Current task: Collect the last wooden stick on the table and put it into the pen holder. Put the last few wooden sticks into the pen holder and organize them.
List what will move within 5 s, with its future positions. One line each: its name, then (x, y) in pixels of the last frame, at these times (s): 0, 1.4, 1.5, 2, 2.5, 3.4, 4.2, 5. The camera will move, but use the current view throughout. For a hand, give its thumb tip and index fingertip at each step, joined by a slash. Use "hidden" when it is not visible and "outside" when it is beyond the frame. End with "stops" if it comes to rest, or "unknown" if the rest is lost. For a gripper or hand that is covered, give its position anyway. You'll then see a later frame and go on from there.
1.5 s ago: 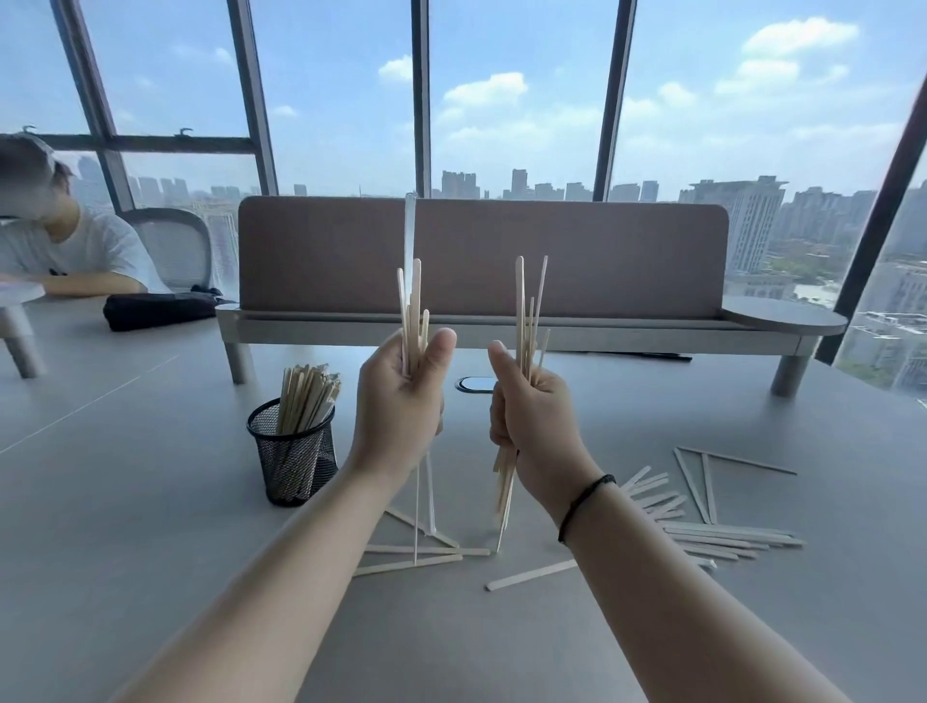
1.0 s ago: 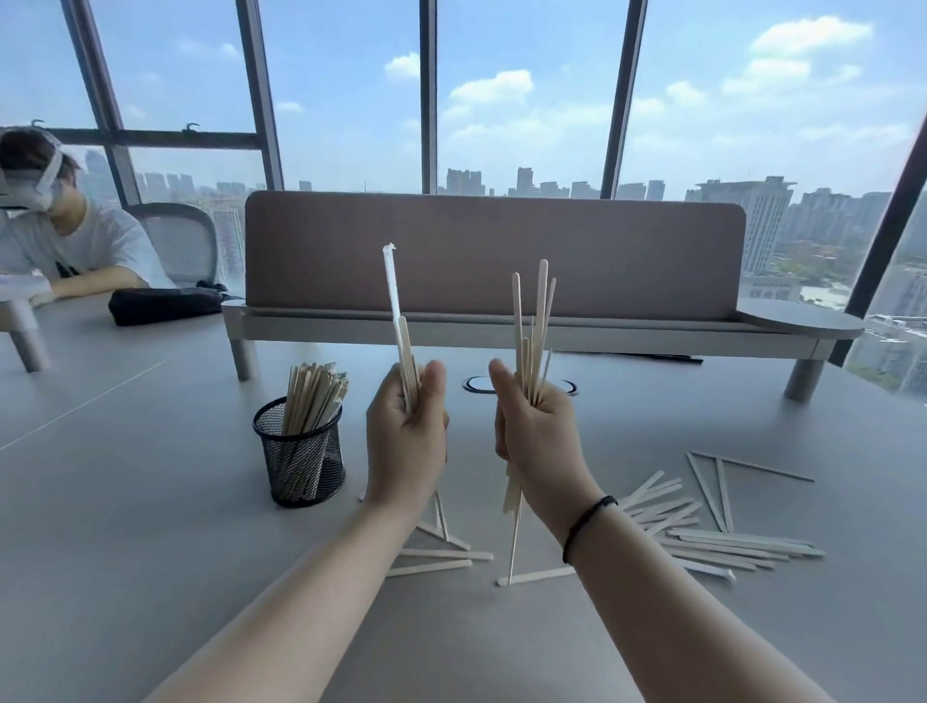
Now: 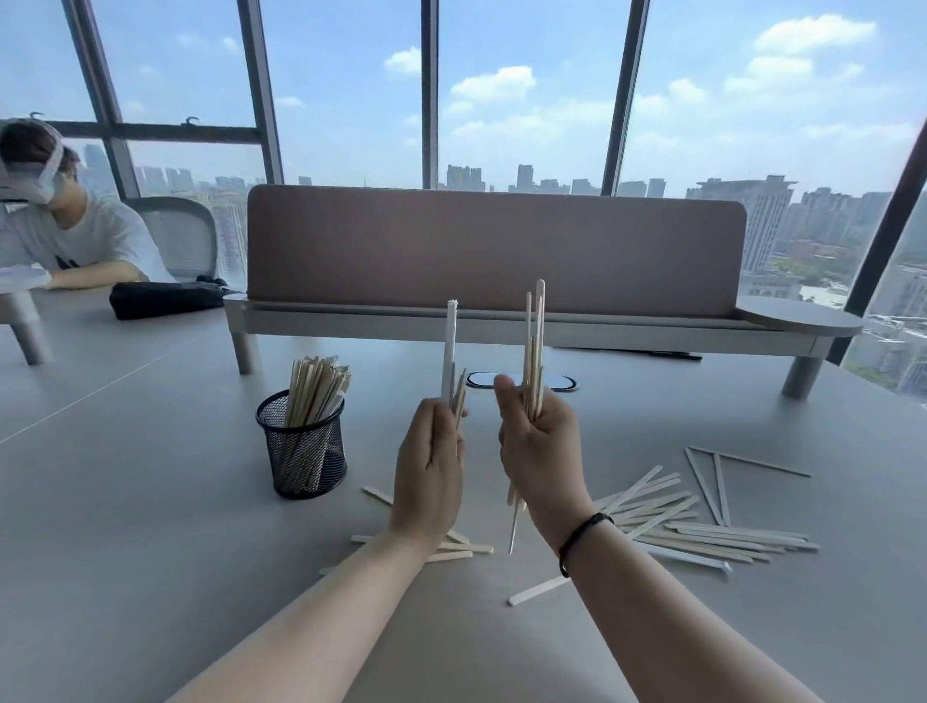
bundle of wooden sticks with a white wrapped stick: (449, 420) (402, 440) (358, 411) (276, 393) hidden hidden hidden hidden
bundle of wooden sticks: (529, 406) (515, 466) (494, 451) (358, 399) (305, 377) hidden hidden hidden
left hand: (441, 402)/(458, 425) (427, 366)/(400, 429) (376, 331)/(349, 392) (286, 315)/(291, 344) (257, 328)/(303, 346) (293, 362)/(285, 343) (563, 542)/(540, 476) (593, 544)/(574, 487)
right hand: (500, 374)/(523, 426) (482, 397)/(515, 452) (463, 383)/(499, 430) (342, 317)/(369, 373) (276, 300)/(285, 333) (315, 353)/(343, 317) (687, 449)/(710, 440) (578, 484)/(593, 497)

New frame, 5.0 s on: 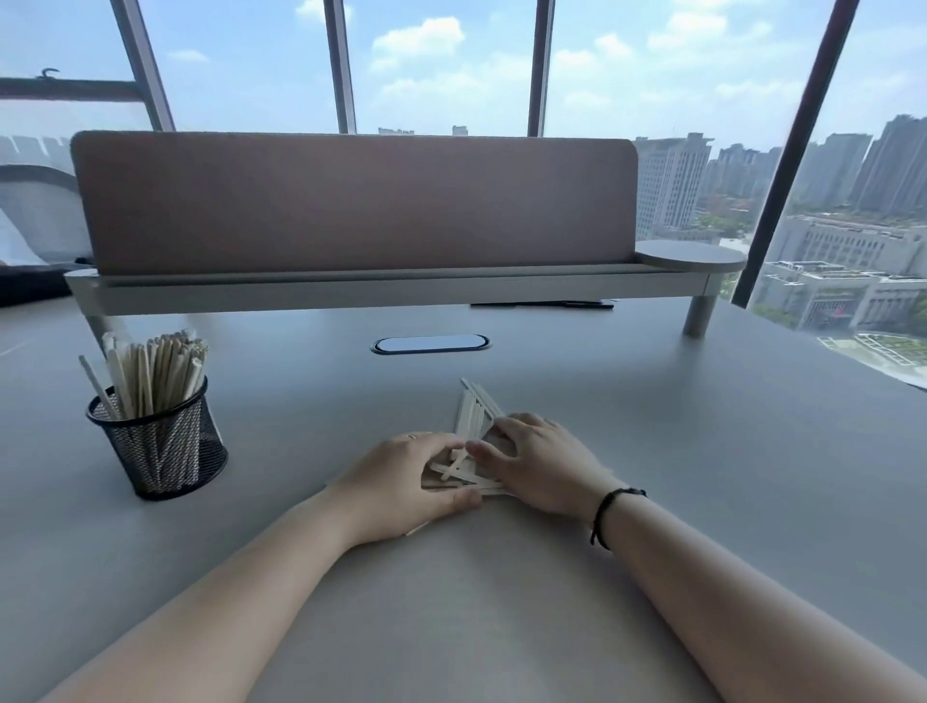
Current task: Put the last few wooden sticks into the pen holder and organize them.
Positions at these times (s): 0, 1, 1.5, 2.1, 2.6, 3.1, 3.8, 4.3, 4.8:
bundle of wooden sticks: hidden hidden hidden (439, 473) (442, 472) (445, 466) (495, 426) (486, 427) (482, 407)
left hand: (483, 500)/(471, 444) (396, 534)/(407, 419) (390, 499)/(391, 453) (401, 481)/(390, 452) (395, 483)/(379, 466) (399, 482)/(397, 458) (398, 485)/(389, 474) (368, 469)/(373, 468) (371, 494)/(393, 478)
right hand: (471, 441)/(494, 452) (381, 510)/(384, 447) (440, 515)/(446, 445) (439, 483)/(457, 467) (435, 476)/(449, 465) (433, 472)/(455, 467) (464, 432)/(509, 445) (452, 428)/(496, 444) (434, 379)/(478, 419)

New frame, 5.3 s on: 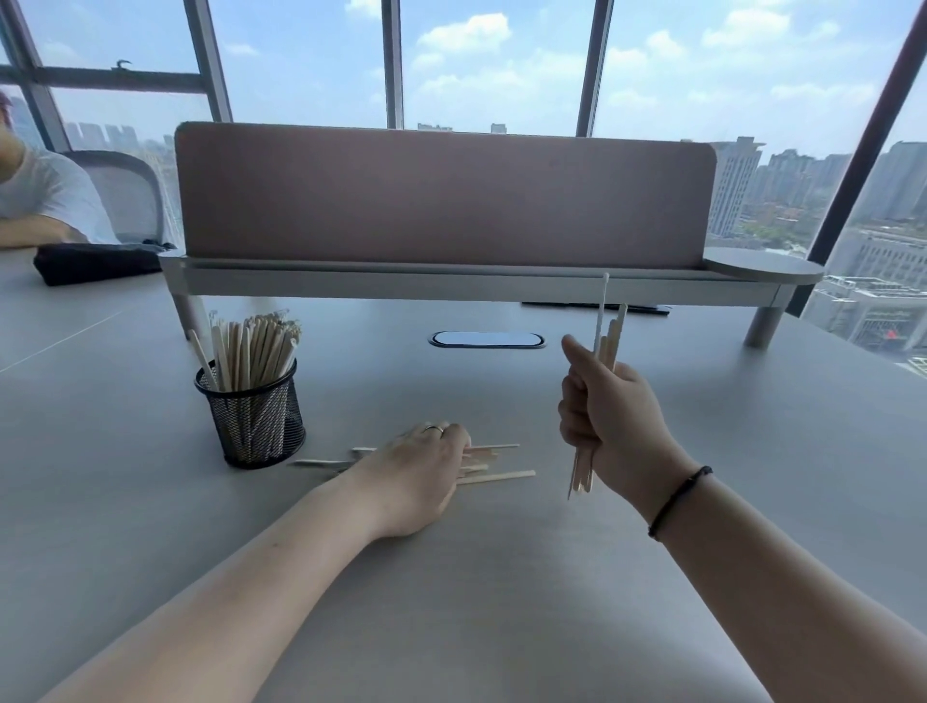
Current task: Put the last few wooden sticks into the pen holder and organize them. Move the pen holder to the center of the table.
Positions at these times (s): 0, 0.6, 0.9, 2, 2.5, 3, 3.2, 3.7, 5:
bundle of wooden sticks: (597, 399) (590, 398) (561, 411) (438, 381) (257, 292) (256, 333) (254, 351) hidden hidden
small bundle of wooden sticks: (435, 461) (400, 359) (376, 400) (250, 327) (182, 326) hidden hidden hidden hidden
left hand: (452, 458)/(466, 441) (419, 346)/(400, 372) (413, 344)/(374, 384) (255, 228)/(220, 298) (142, 226)/(173, 285) (215, 302)/(239, 321) (225, 318)/(256, 315) (222, 299)/(224, 278) (404, 457)/(412, 463)
right hand: (562, 343)/(604, 390) (553, 349)/(601, 397) (516, 364)/(566, 409) (425, 285)/(468, 334) (267, 189)/(286, 240) (240, 244)/(241, 294) (236, 280)/(250, 302) (235, 316)/(296, 288) (466, 477)/(462, 471)

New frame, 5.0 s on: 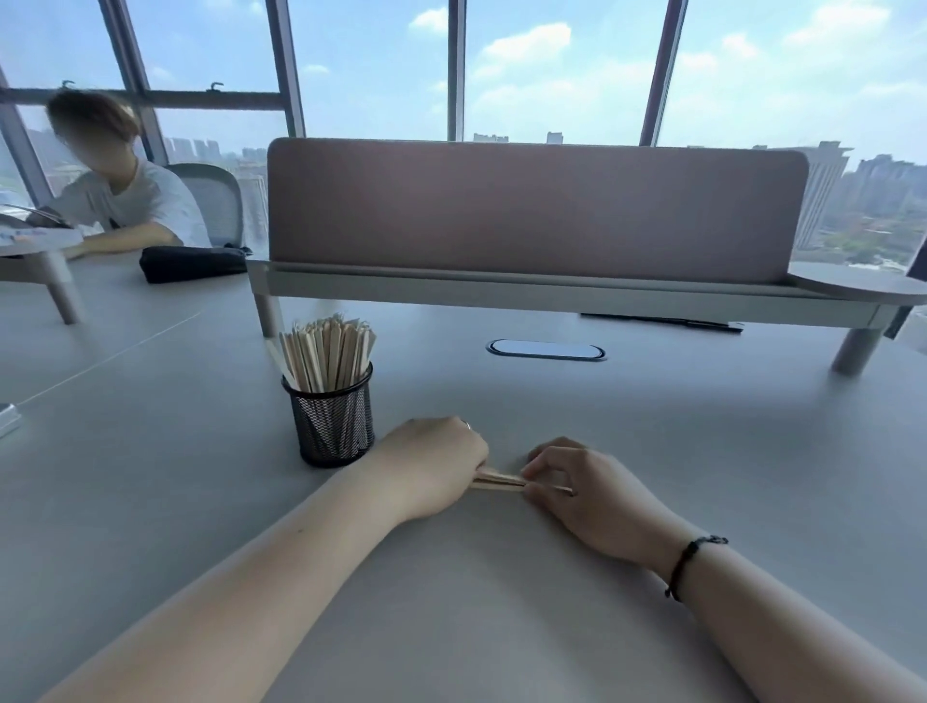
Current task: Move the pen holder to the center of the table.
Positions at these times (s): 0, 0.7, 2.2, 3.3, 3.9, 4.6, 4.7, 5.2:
small bunch of a few wooden sticks: (481, 480) (494, 480) (508, 484) (417, 430) (294, 314) (308, 354) hidden hidden
single wooden stick: hidden hidden hidden (546, 410) (421, 417) (340, 308) (331, 340) hidden
left hand: (465, 463)/(472, 469) (485, 469)/(507, 453) (507, 476)/(496, 482) (448, 365)/(409, 410) (252, 215)/(270, 294) (286, 272)/(313, 268) (263, 265)/(296, 263) (314, 297)/(332, 337)
right hand: (527, 487)/(522, 481) (531, 477)/(532, 476) (519, 492)/(535, 475) (541, 427)/(528, 451) (425, 426)/(403, 448) (338, 319)/(345, 343) (332, 317)/(338, 319) (332, 344)/(331, 316)

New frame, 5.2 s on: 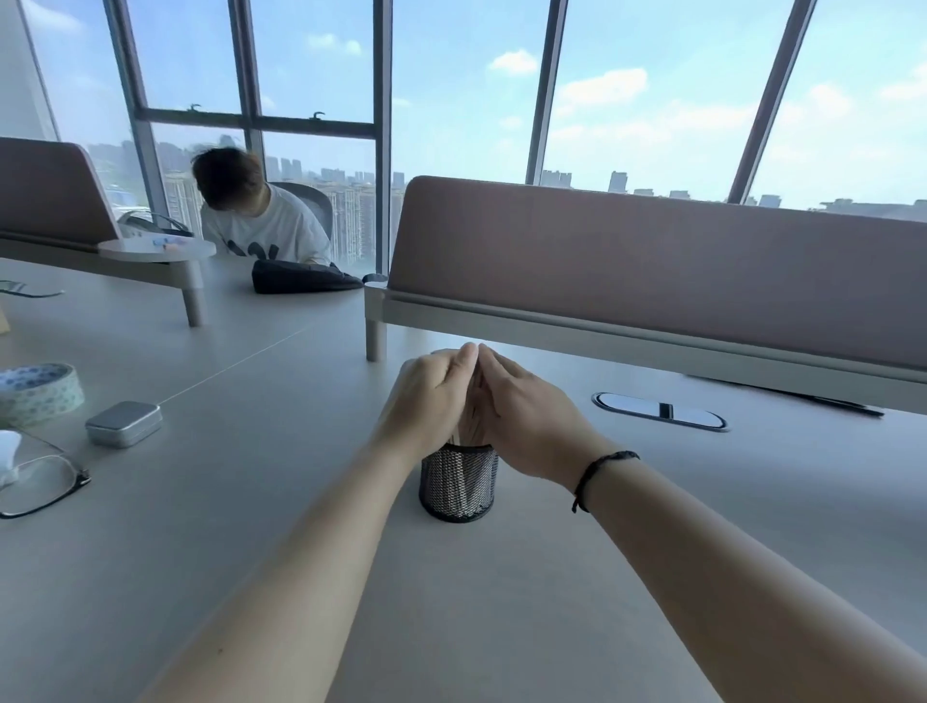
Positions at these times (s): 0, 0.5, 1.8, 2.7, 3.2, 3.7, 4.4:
black mesh pen holder: (459, 475) (459, 475) (495, 486) (550, 506) (605, 543) (591, 446) (559, 396)
left hand: (468, 343)/(475, 384) (479, 373)/(484, 360) (450, 353)/(492, 387) (532, 530)/(545, 478) (627, 593)/(591, 504) (602, 467)/(584, 441) (565, 411)/(554, 394)
right hand: (479, 393)/(472, 360) (491, 394)/(479, 364) (524, 405)/(548, 432) (624, 472)/(586, 488) (609, 584)/(622, 495) (591, 464)/(609, 429) (555, 406)/(575, 390)

